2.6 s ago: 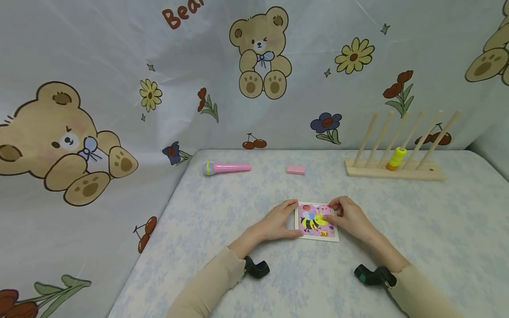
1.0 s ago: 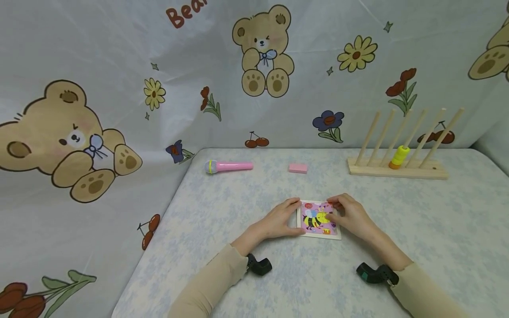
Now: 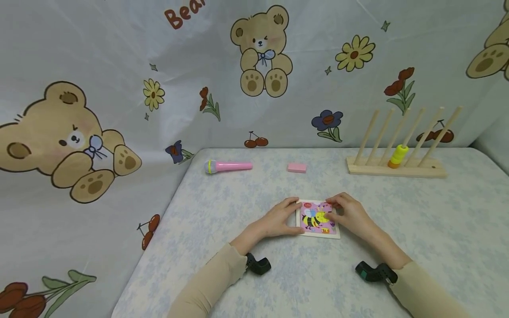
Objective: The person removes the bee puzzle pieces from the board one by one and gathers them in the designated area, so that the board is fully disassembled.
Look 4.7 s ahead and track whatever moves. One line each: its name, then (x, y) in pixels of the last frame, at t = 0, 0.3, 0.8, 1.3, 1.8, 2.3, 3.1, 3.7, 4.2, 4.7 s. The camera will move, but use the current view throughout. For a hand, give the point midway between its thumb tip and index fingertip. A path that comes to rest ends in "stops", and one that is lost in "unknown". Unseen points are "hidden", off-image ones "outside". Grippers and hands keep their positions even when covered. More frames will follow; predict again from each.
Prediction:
pink corner puzzle piece with bee antenna: (327, 208) (327, 208) (326, 208) (326, 208) (328, 208) (328, 208) (330, 204) (404, 192) (423, 204) (421, 204)
left hand: (307, 217) (315, 212) (318, 218) stops
right hand: (329, 210) (329, 210) (329, 210) (331, 210) (331, 209) (331, 211) (335, 205) (407, 192) (426, 204) (410, 190)

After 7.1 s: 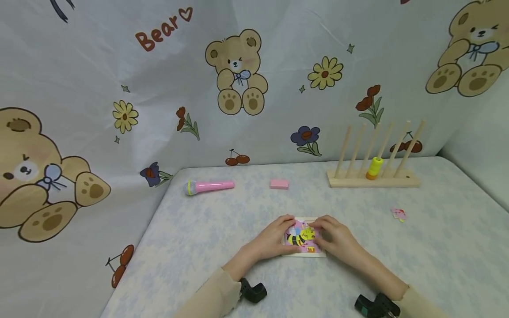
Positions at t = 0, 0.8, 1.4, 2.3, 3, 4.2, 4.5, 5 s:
yellow and pink bee-face puzzle piece: (309, 233) (337, 213) (399, 216) (409, 233) stops
right hand: (315, 233) (342, 213) (407, 213) (415, 228) (396, 217) (318, 241) stops

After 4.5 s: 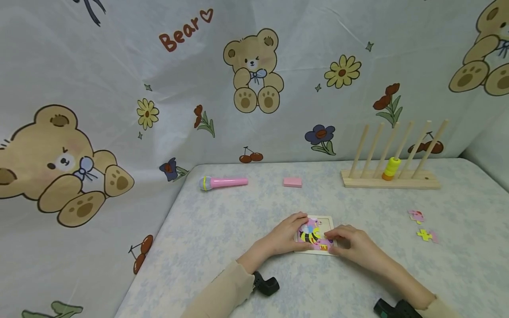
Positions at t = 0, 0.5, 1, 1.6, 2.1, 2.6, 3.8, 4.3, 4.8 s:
pink corner puzzle piece with honey pot: (326, 245) (326, 244) (326, 244) (327, 244) (326, 244) (333, 235) (432, 255) stops
right hand: (330, 243) (331, 242) (330, 242) (329, 242) (329, 242) (340, 234) (436, 253) (432, 234) (336, 214)

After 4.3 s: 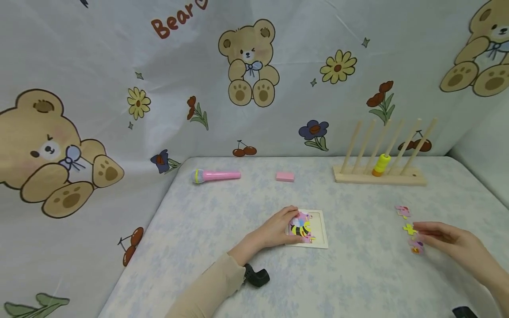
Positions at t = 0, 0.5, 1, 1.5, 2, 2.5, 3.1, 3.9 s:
right hand: (418, 229) (328, 209) (315, 215) (315, 216) (313, 217) (313, 216) (314, 215) (316, 212)

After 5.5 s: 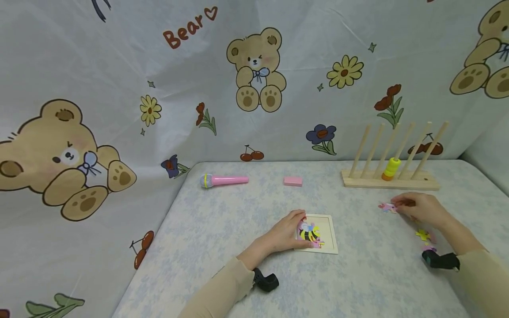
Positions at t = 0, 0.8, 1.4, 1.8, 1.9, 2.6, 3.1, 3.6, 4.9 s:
blue and yellow striped puzzle piece: (313, 231) (313, 231) (312, 232) (312, 231) (312, 231) (312, 230) (339, 212) (392, 217) (393, 226)
right hand: (398, 205) (321, 222) (317, 230) (317, 231) (317, 231) (318, 230) (344, 212) (398, 213) (339, 230)

